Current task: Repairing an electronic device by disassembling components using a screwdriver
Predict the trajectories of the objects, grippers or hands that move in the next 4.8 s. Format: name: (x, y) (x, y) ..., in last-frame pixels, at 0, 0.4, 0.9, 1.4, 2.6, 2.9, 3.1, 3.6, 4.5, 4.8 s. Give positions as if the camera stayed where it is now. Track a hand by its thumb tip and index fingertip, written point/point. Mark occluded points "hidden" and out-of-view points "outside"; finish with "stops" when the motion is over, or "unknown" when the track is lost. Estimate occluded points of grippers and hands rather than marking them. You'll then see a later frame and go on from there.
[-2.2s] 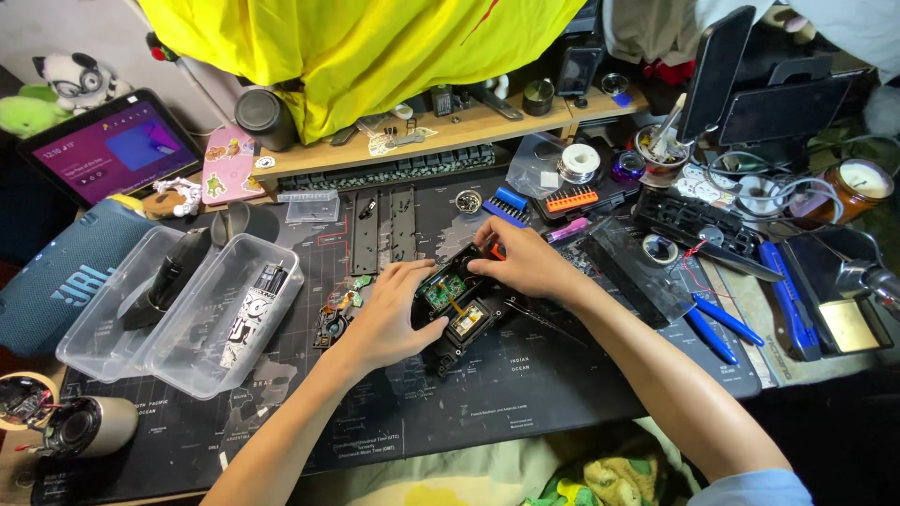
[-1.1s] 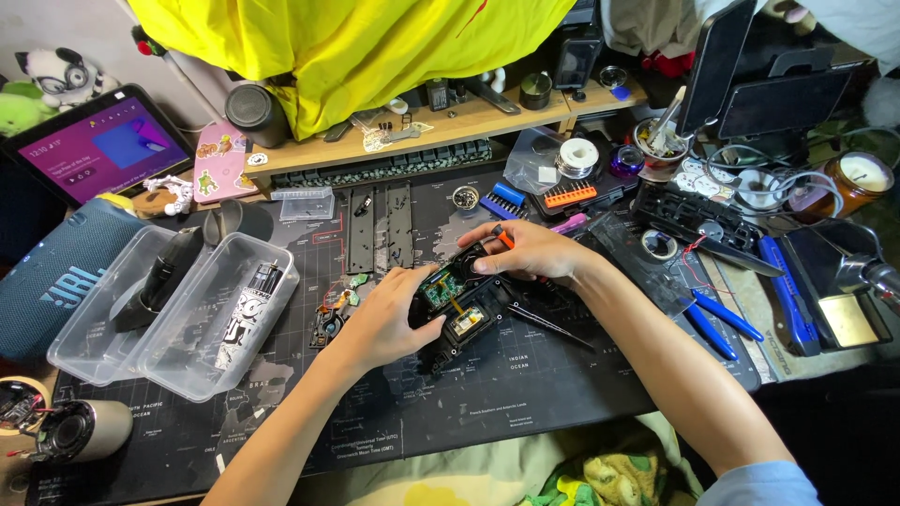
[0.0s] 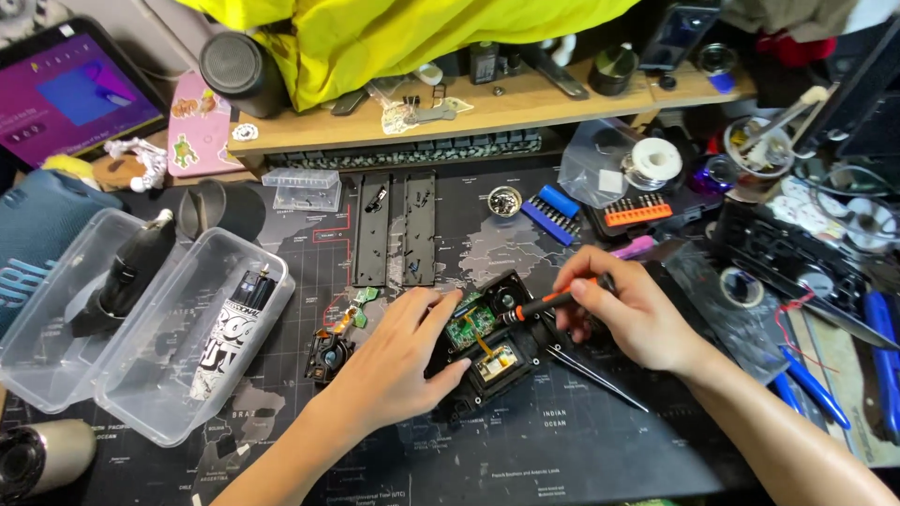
orange and black screwdriver: (554, 299) (555, 303) (554, 314) (558, 312) (561, 318) (557, 310) (561, 314) (559, 315) (566, 311) (559, 325)
right hand: (572, 285)/(561, 295) (571, 283)/(565, 294) (573, 300)/(566, 309) (576, 294)/(571, 305) (572, 305)/(561, 317) (566, 293)/(556, 311) (573, 302)/(564, 316) (570, 304)/(560, 317) (580, 294)/(568, 310) (570, 318)/(558, 323)

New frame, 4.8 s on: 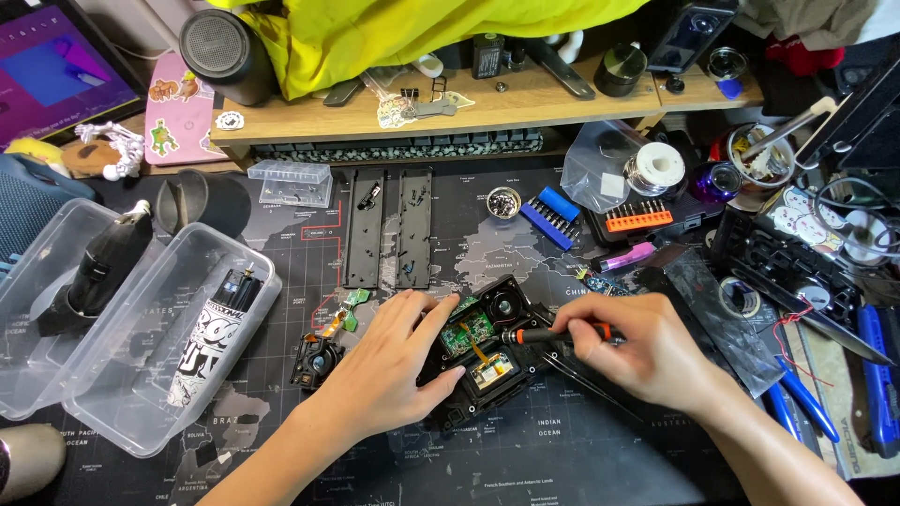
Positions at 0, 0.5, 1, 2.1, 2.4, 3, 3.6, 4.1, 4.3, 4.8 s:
orange and black screwdriver: (560, 335) (557, 365) (542, 402) (515, 411) (516, 412) (567, 327) (553, 275) (552, 283) (551, 283) (553, 293)
black device housing with green circuit board: (481, 350) (483, 350) (483, 351) (485, 351) (485, 350) (485, 351) (486, 355) (489, 356) (487, 356) (500, 359)
left hand: (460, 370)/(455, 299) (461, 371)/(458, 300) (464, 372)/(459, 302) (462, 370)/(460, 299) (463, 368)/(459, 299) (463, 369)/(458, 297) (461, 370)/(475, 309) (457, 371)/(474, 313) (464, 376)/(478, 308) (528, 366)/(530, 330)
right hand: (571, 328)/(559, 332) (565, 366)/(553, 363) (528, 419)/(520, 396) (504, 434)/(505, 417) (502, 437)/(502, 417) (557, 365)/(539, 343) (531, 313)/(542, 282) (537, 323)/(541, 287) (535, 320)/(541, 285) (530, 337)/(544, 301)

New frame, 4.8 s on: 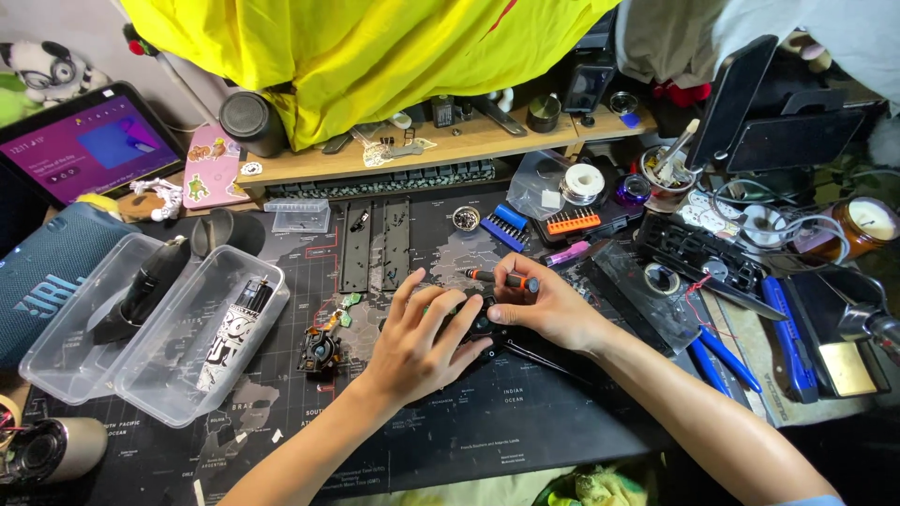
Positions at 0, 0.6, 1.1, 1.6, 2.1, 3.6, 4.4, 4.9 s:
orange and black screwdriver: (503, 280) (503, 282) (510, 278) (511, 277) (518, 288) (489, 306) stops
black device housing with green circuit board: (464, 332) (462, 343) (450, 342) (446, 339) (449, 338) (462, 324) stops
small black speaker driver: (480, 320) (478, 331) (408, 284) (382, 271) (425, 290) (458, 338) stops
left hand: (485, 335)/(480, 301) (491, 342)/(479, 315) (400, 302)/(409, 262) (355, 278)/(386, 248) (408, 315)/(410, 279) (457, 367)/(462, 357) (460, 368)/(464, 346) (457, 374)/(459, 352)
right hand: (488, 315)/(499, 288) (489, 316)/(499, 289) (487, 303)/(498, 286) (492, 302)/(493, 286) (497, 308)/(479, 294) (464, 367)/(457, 321) (467, 366)/(459, 321) (470, 374)/(463, 330)

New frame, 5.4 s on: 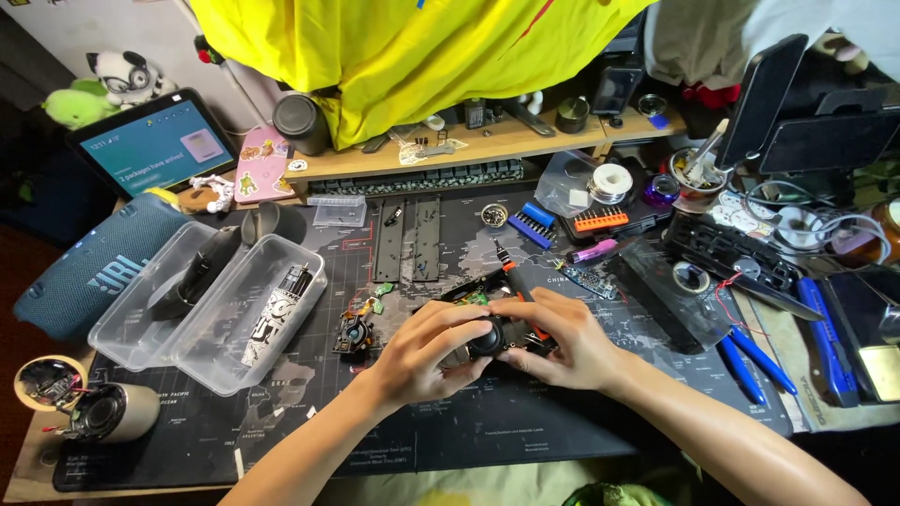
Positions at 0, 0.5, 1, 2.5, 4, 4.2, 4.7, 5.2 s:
orange and black screwdriver: (522, 291) (523, 292) (536, 297) (561, 294) (579, 260) (573, 262) (536, 278) (527, 297)
black device housing with green circuit board: (488, 309) (486, 308) (473, 326) stops
small black speaker driver: (485, 337) (486, 339) (403, 281) hidden (348, 294) stops
left hand: (491, 355)/(494, 330) (493, 356)/(497, 334) (421, 288)/(407, 266) (350, 294)/(345, 281) (467, 347)/(456, 285) (462, 341)/(451, 285) (459, 340)/(457, 290) (459, 341)/(457, 291)
right hand: (502, 352)/(493, 312) (502, 355)/(495, 314) (506, 335)/(499, 291) (536, 282)/(517, 273) (561, 261)/(554, 245) (556, 268)/(546, 256) (531, 287)/(549, 254) (521, 304)/(530, 282)

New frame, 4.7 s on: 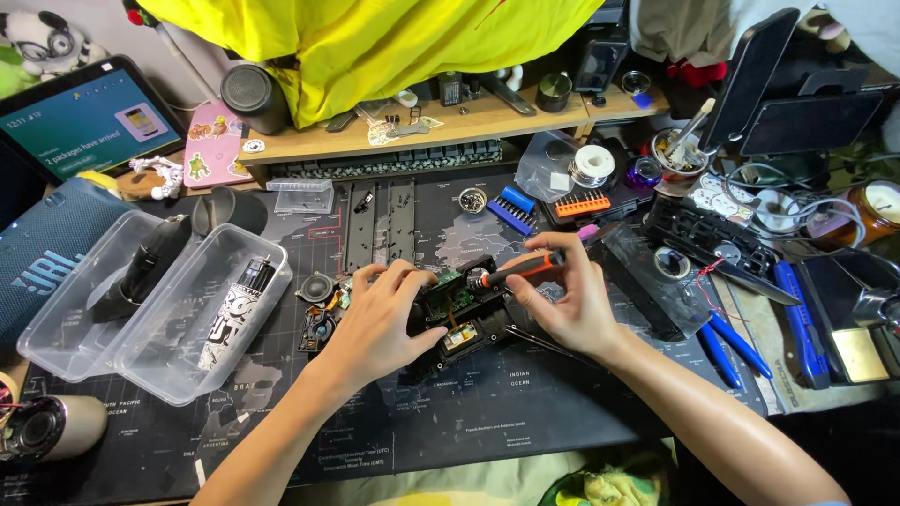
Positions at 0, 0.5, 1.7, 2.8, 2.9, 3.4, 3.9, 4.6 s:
orange and black screwdriver: (517, 268) (508, 289) (494, 294) (490, 285) (489, 286) (489, 286) (452, 298) hidden
right hand: (512, 279)/(531, 243) (502, 296)/(511, 273) (482, 299)/(481, 264) (482, 294)/(477, 255) (481, 295)/(474, 255) (480, 296)/(471, 262) (461, 238)/(453, 287) (446, 237)/(482, 270)

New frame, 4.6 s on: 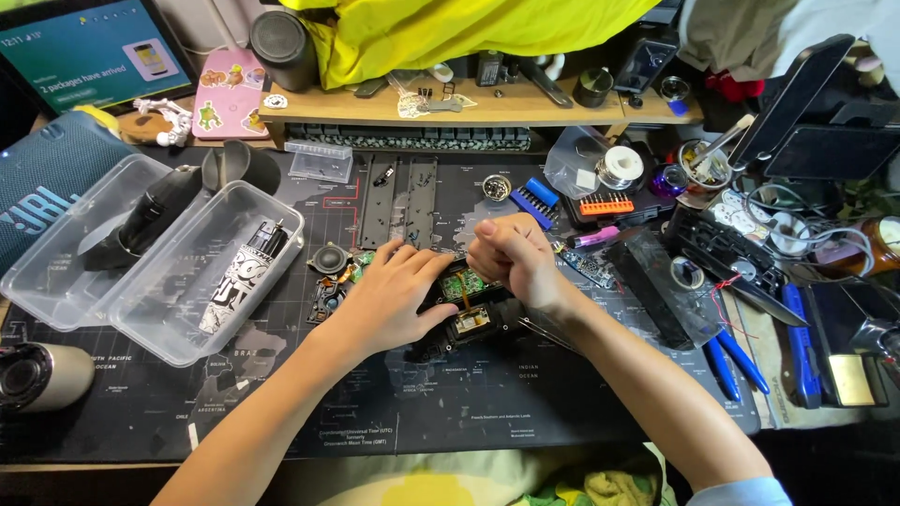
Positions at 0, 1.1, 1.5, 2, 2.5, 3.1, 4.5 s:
right hand: (481, 222)/(512, 260) (484, 244)/(486, 249) (483, 247)/(481, 242) (484, 250)/(477, 241) (476, 262)/(475, 260) (478, 263)/(483, 257) (483, 255)/(488, 248)

